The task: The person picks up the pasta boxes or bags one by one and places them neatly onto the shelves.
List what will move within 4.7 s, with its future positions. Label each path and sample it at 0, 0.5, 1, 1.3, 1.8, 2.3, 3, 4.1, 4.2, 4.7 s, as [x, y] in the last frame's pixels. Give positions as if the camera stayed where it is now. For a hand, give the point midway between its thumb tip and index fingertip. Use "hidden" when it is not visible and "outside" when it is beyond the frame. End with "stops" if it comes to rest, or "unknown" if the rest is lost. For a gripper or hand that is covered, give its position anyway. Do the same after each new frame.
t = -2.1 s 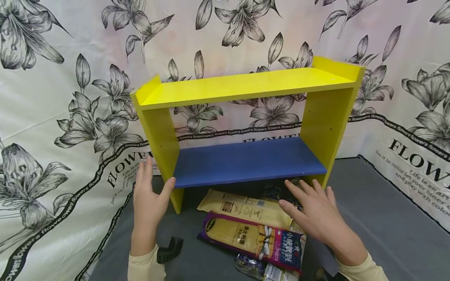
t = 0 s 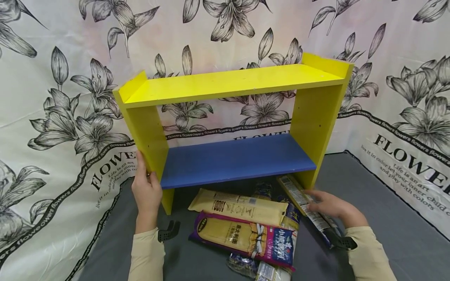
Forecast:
spaghetti bag with plain blue ends: [308, 209] [307, 209] [309, 208] [311, 208] [313, 211] [278, 227] [227, 167] [185, 94] stops
right hand: [306, 197] [304, 203] [305, 204] [309, 203] [310, 201] [282, 219] [238, 167] [192, 68] [188, 70] [182, 100]

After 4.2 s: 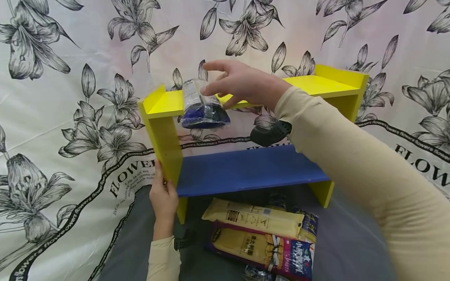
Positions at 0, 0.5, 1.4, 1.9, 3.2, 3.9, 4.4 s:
spaghetti bag with plain blue ends: [202, 104] [200, 104] [165, 101] stops
cream-colored pasta bag: [253, 218] [253, 218] [253, 218] [253, 218] [253, 218] [243, 215] [242, 216]
right hand: [207, 80] [201, 109] [162, 109] [177, 99] [267, 209] [253, 219] [252, 216]

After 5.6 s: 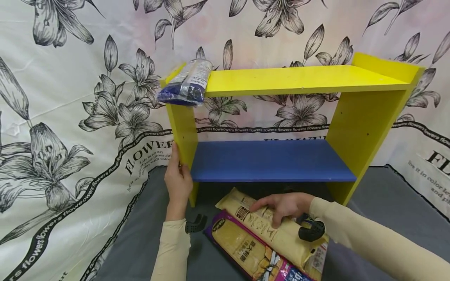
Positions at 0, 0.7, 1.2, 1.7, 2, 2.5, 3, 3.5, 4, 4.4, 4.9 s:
cream-colored pasta bag: [267, 226] [273, 241] [281, 235] [310, 196] [314, 137] [280, 77] [244, 74] [240, 78] stops
purple-edged spaghetti bag: [255, 255] [235, 267] stops
right hand: [264, 218] [271, 235] [284, 231] [307, 173] [315, 114] [287, 58] [259, 52] [256, 55] [253, 57] [249, 58] [246, 61]

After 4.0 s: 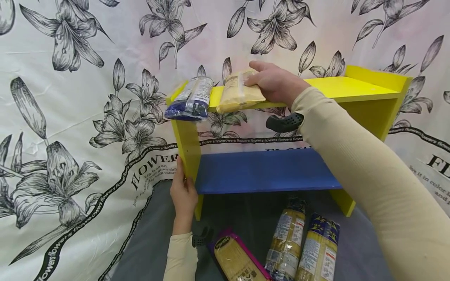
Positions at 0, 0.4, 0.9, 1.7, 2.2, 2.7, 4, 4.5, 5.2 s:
cream-colored pasta bag: [240, 92] [238, 91] [238, 93] [237, 95] [237, 95] [231, 95] stops
spaghetti bag with blue and gold patterned ends: [319, 253] [319, 253] [319, 253] [319, 253] [319, 253] [319, 253] [319, 253] [319, 253] [309, 261]
right hand: [251, 72] [248, 73] [245, 76] [253, 71] [245, 94] [236, 95] [303, 181] [322, 232] [308, 238]

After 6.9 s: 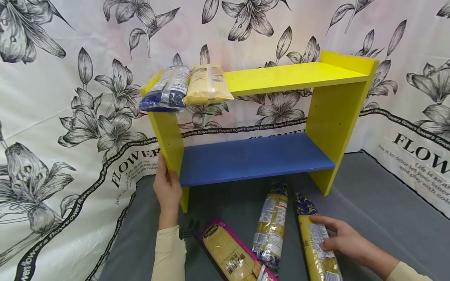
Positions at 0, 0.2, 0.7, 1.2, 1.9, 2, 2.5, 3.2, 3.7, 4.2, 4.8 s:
spaghetti bag with blue and gold patterned ends: [318, 245] [323, 247] [349, 226] [374, 175] [336, 90] [326, 80] [276, 67] [263, 80] [254, 83] stops
right hand: [317, 231] [324, 233] [346, 198] [366, 137] [339, 62] [329, 53] [282, 43] [269, 54] [262, 62] [259, 86] [257, 86]

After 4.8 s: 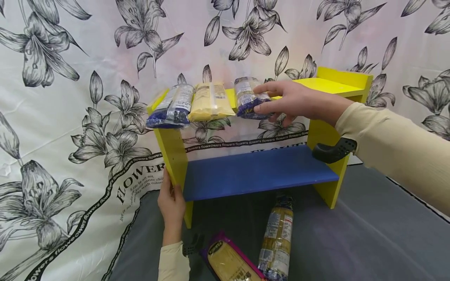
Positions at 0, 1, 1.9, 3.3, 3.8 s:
right hand: [256, 100] [258, 97] [270, 98] [297, 213] [278, 223]

